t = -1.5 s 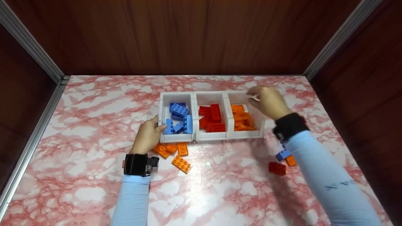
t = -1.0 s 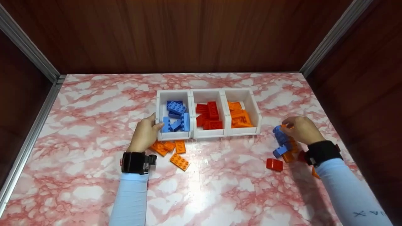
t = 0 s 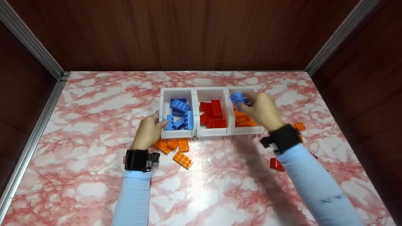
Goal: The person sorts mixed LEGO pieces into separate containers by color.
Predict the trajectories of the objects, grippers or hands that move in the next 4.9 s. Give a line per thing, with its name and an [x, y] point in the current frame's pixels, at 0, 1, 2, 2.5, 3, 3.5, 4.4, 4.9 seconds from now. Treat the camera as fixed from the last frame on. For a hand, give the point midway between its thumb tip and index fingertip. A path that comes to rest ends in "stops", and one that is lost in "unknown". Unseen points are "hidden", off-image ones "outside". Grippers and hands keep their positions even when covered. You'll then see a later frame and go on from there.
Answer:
blue LEGO brick: [237, 99] [182, 102] stops
blue LEGO brick: [286, 149] [286, 149] [287, 149] [289, 139] [226, 115] [176, 116] stops
right hand: [242, 98] [215, 98] [281, 146] [285, 136] [224, 115] [180, 120] [265, 95] [300, 120]

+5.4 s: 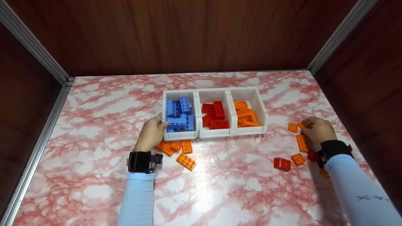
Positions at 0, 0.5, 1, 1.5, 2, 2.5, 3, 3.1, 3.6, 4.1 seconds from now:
small square orange LEGO piece: [302, 126] [276, 99] [250, 98] [250, 103] [250, 103] [250, 103] [250, 103] [250, 103] [250, 103] hidden
small square orange LEGO piece: [293, 127] [293, 127] [293, 127] [293, 127] [293, 127] [292, 127] [284, 107] [278, 101] [251, 92] hidden
right hand: [304, 124] [279, 99] [253, 95] [283, 96] [301, 125] [293, 125] [284, 105] [278, 100] [252, 92] [258, 95]

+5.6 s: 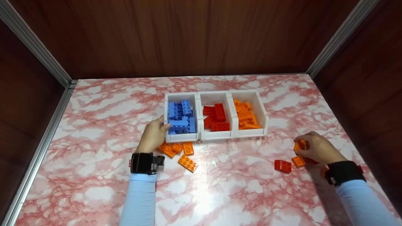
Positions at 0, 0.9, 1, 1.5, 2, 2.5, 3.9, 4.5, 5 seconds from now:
rectangular orange LEGO plate: [300, 146] [262, 110] [259, 110] [252, 116] stops
small red LEGO brick: [312, 161] [312, 161] [312, 161] [312, 161] [312, 161] [313, 157] [253, 119] [208, 110] [208, 110]
right hand: [298, 145] [262, 112] [260, 111] [275, 116] [305, 138] [310, 154] [250, 119] [234, 109] [277, 153]

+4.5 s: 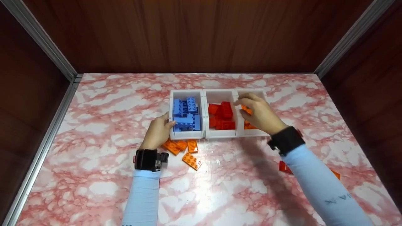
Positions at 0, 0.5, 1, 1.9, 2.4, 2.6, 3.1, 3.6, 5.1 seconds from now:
curved red LEGO brick: [285, 167] [285, 167] [284, 168] [236, 124] [218, 114] [218, 118] stops
small square orange LEGO piece: [336, 175] [336, 175] [336, 175] [336, 175] [336, 175] [336, 175] hidden hidden [282, 112]
right hand: [241, 108] [282, 153] [282, 167] [236, 124] [221, 113] [232, 116] [296, 131] [321, 156] [277, 110]

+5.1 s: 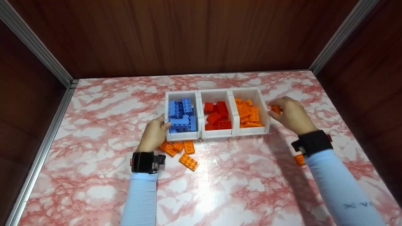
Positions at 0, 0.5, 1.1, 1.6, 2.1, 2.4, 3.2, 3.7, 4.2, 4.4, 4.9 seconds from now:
small square orange LEGO piece: [276, 109] [253, 103] [253, 103] [253, 103] [253, 103] [253, 103] [253, 103] [253, 103] [253, 103] [253, 103] hidden
small square orange LEGO piece: [300, 159] [300, 159] [300, 159] [303, 161] [289, 139] [264, 113] hidden hidden hidden hidden hidden
left hand: [175, 115] [174, 115] [173, 115] [173, 115] [173, 115] [173, 115] [172, 115] [170, 123] [177, 143] [175, 144] [169, 142]
right hand: [272, 107] [261, 102] [292, 145] [300, 160] [285, 137] [263, 113] [260, 91] stops

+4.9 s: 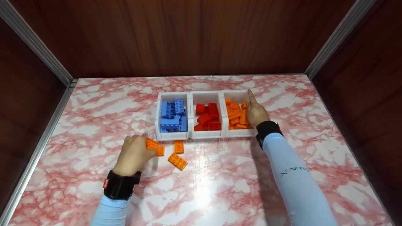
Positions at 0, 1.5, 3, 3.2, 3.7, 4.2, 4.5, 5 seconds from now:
orange LEGO plate: [160, 151] [160, 151] [224, 123] [241, 108] hidden hidden hidden hidden
orange LEGO plate: [178, 147] [178, 147] hidden hidden hidden hidden [182, 147] [189, 160]
studded orange 2x4 LEGO plate: [177, 161] [177, 161] [177, 161] [177, 161] [177, 161] [177, 161] [183, 167] [178, 179]
left hand: [158, 141] [187, 123] [227, 125] [239, 116] [220, 121] [188, 149] [189, 159] [193, 160]

